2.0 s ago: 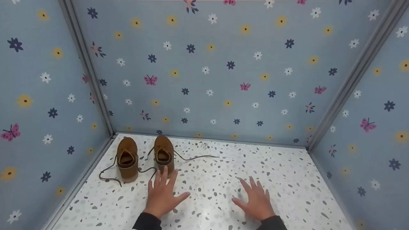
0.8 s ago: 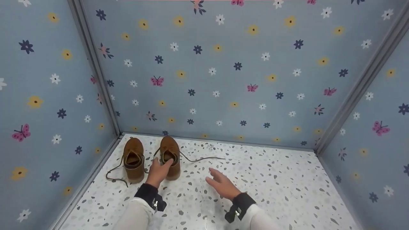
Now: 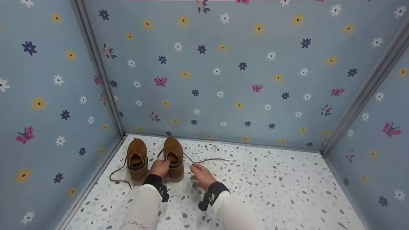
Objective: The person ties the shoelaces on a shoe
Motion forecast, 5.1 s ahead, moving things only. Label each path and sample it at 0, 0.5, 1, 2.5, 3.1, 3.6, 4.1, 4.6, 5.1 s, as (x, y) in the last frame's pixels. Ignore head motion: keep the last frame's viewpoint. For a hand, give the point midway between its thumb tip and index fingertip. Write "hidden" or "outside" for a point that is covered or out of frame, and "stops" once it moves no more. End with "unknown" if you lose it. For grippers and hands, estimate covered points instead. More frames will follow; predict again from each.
brown suede lace-up shoe: (174, 157) (176, 159) (186, 158) (221, 180) (221, 185) (220, 188) (223, 191) (226, 193) (227, 194)
left hand: (163, 160) (165, 161) (175, 163) (206, 186) (205, 190) (204, 191) (207, 194) (213, 195) (216, 197)
right hand: (187, 161) (185, 162) (190, 164) (231, 164) (228, 170) (231, 166) (239, 161) (248, 166) (251, 171)

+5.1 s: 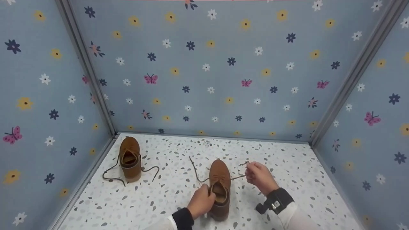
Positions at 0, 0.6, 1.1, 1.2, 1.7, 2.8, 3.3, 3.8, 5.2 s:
left hand: (209, 190) (210, 192) (205, 182) (205, 181) (206, 180) (207, 182) (206, 182) (205, 177) (218, 172)

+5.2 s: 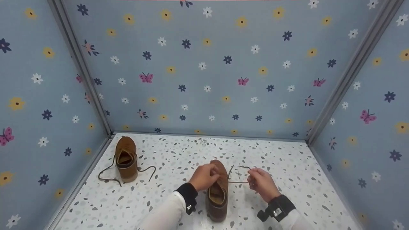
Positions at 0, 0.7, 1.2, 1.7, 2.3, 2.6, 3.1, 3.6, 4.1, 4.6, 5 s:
right hand: (244, 169) (243, 163) (238, 158) (233, 155) (217, 147) (230, 150) (231, 166) (225, 179) stops

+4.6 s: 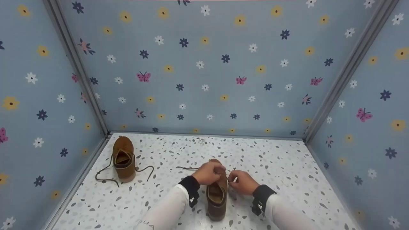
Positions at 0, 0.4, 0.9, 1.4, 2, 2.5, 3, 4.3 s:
right hand: (225, 180) (225, 180) (225, 180) (227, 177) (231, 175) (229, 169) (226, 162) (219, 172)

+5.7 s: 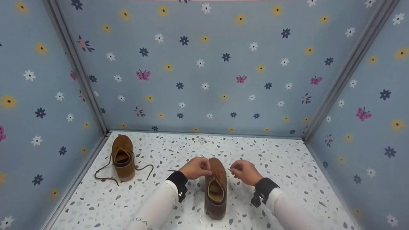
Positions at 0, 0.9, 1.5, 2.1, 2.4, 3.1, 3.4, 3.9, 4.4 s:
left hand: (205, 170) (205, 171) (206, 170) (205, 170) (203, 168) (199, 168) (199, 169) (195, 172) (187, 174)
right hand: (226, 167) (213, 172) (213, 173) (233, 150) (240, 147) (244, 154) (247, 155) (249, 157) (256, 162)

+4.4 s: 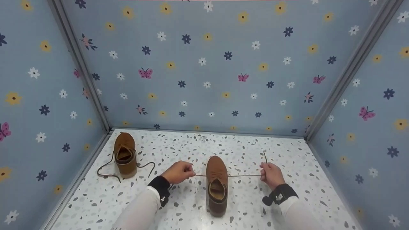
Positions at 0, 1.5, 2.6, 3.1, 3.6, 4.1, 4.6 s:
left hand: (188, 172) (192, 169) (197, 168) (198, 162) (200, 163) (200, 165) (200, 168)
right hand: (257, 161) (250, 161) (246, 162) (246, 162) (246, 163) (241, 165) (240, 164)

